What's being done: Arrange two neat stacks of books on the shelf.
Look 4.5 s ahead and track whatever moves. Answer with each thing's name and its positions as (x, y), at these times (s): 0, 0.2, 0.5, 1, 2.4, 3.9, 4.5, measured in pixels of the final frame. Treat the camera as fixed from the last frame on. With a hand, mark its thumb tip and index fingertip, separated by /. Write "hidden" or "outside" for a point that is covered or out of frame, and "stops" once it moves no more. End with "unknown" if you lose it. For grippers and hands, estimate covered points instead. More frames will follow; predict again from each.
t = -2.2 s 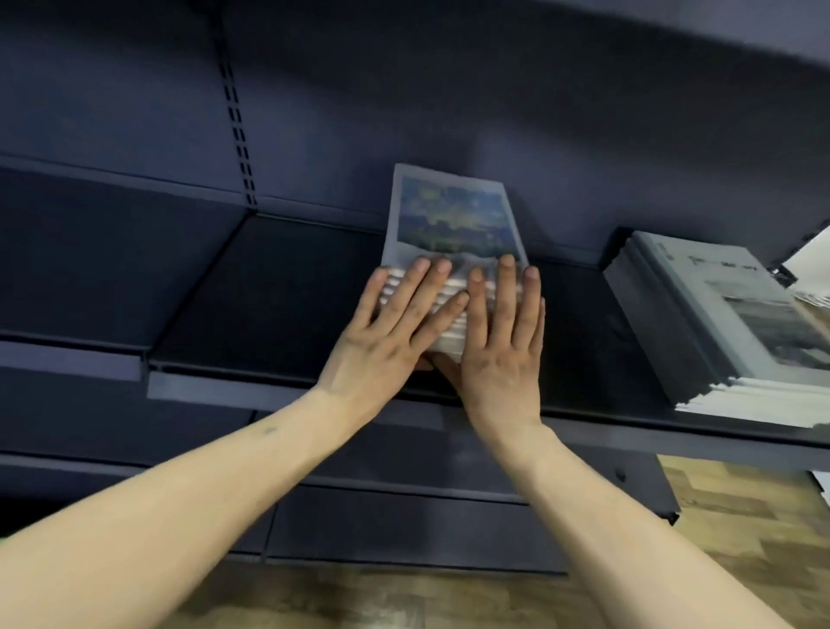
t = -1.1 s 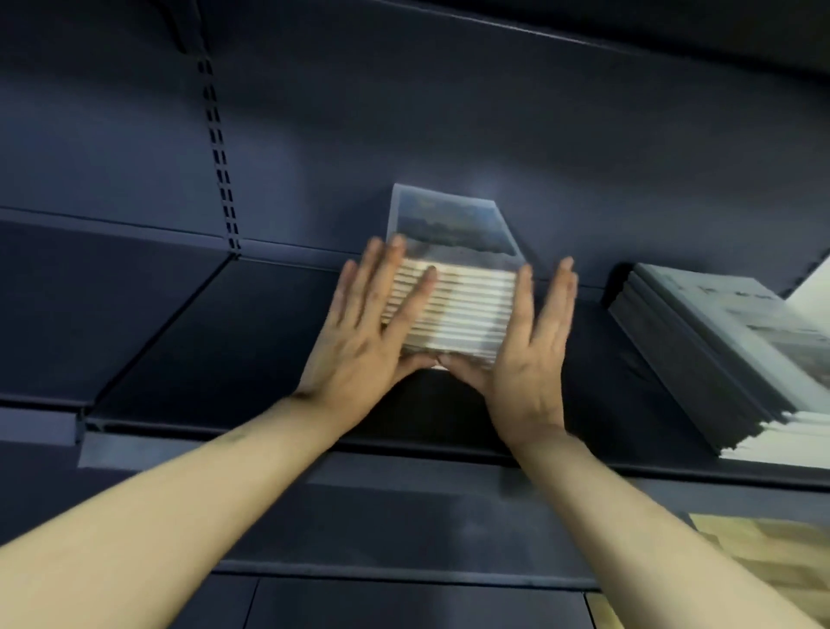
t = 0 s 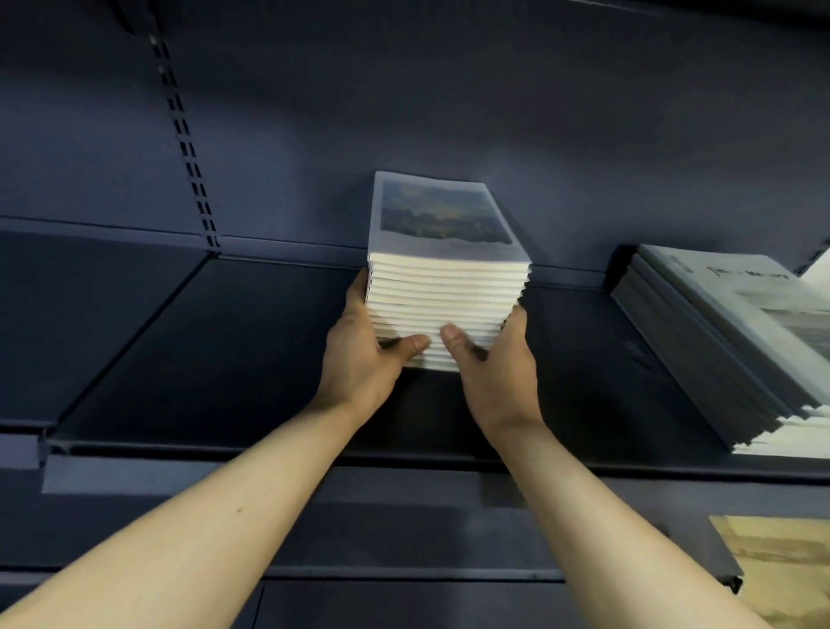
left hand: (427, 339)/(382, 273) (423, 340)/(394, 288) (417, 334)/(386, 280) (430, 358)/(379, 272) (368, 321)/(367, 276) (365, 223)/(341, 215) (336, 243)/(333, 226)
right hand: (447, 332)/(484, 299) (443, 349)/(481, 307) (443, 346)/(488, 299) (427, 358)/(502, 290) (362, 273)/(389, 218) (361, 322)/(375, 226) (345, 330)/(375, 222)

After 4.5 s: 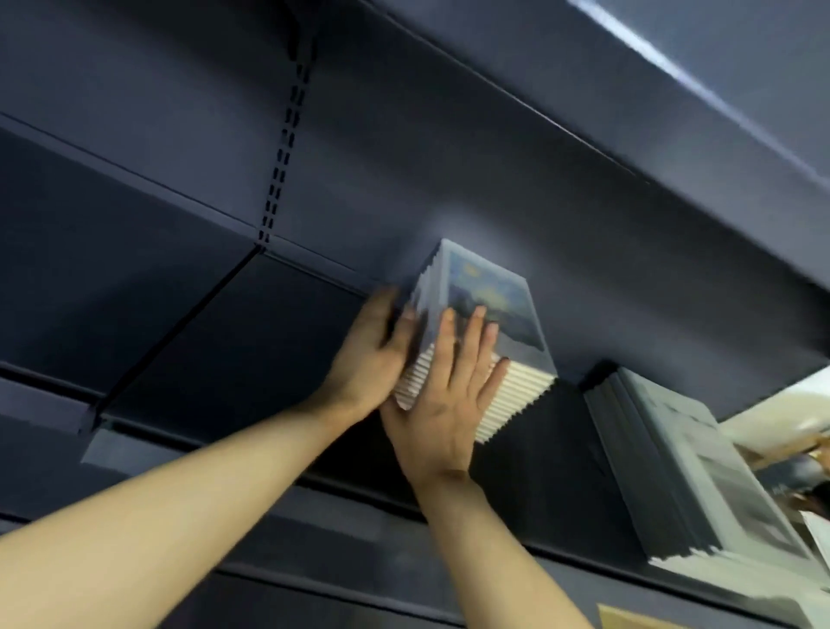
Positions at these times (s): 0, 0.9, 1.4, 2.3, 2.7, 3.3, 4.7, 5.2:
stack of books with blue landscape painting cover: (477, 340) (441, 331) stops
stack of white books with black-and-white photo cover: (694, 480) (694, 480) (685, 465) (688, 466) (690, 467) (672, 460) stops
left hand: (412, 307)/(405, 284) (739, 606)/(789, 520) (691, 551)/(720, 472) (758, 527)/(672, 457) (755, 533)/(682, 452) (716, 539)/(670, 453) (679, 557)/(656, 460) (676, 551)/(652, 461)
right hand: (389, 378)/(457, 309) (737, 609)/(821, 534) (733, 570)/(779, 515) (783, 527)/(772, 503) (783, 532)/(770, 498) (725, 533)/(737, 502) (721, 567)/(748, 506) (716, 573)/(745, 505)

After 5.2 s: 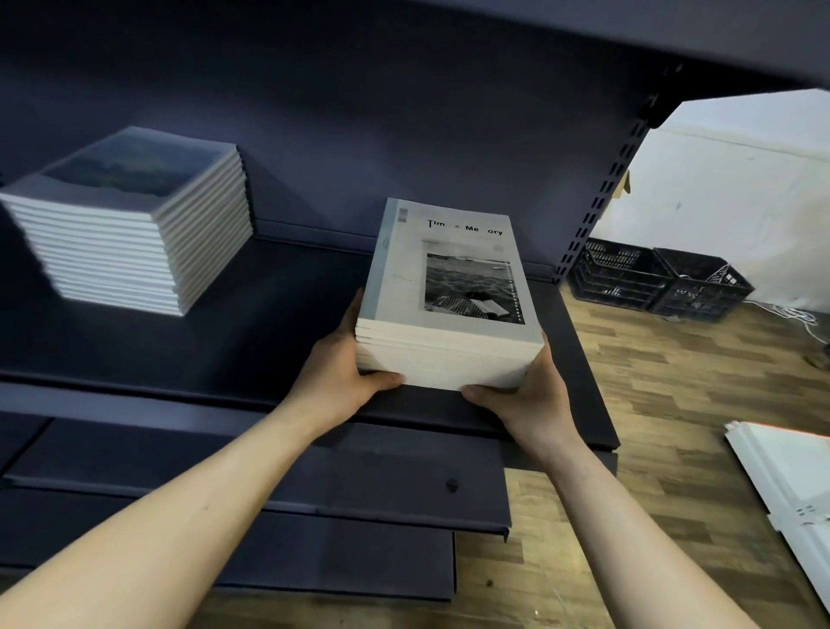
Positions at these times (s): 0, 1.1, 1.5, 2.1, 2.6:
stack of white books with black-and-white photo cover: (446, 293) (426, 283) stops
left hand: (403, 380)/(373, 292) (395, 278)/(394, 264) (375, 252)/(372, 237) (382, 238)/(384, 232) (374, 282)/(382, 262)
right hand: (466, 397)/(512, 319) (356, 328)/(403, 270) (362, 312)/(392, 281) (349, 337)/(384, 288) (353, 334)/(398, 274)

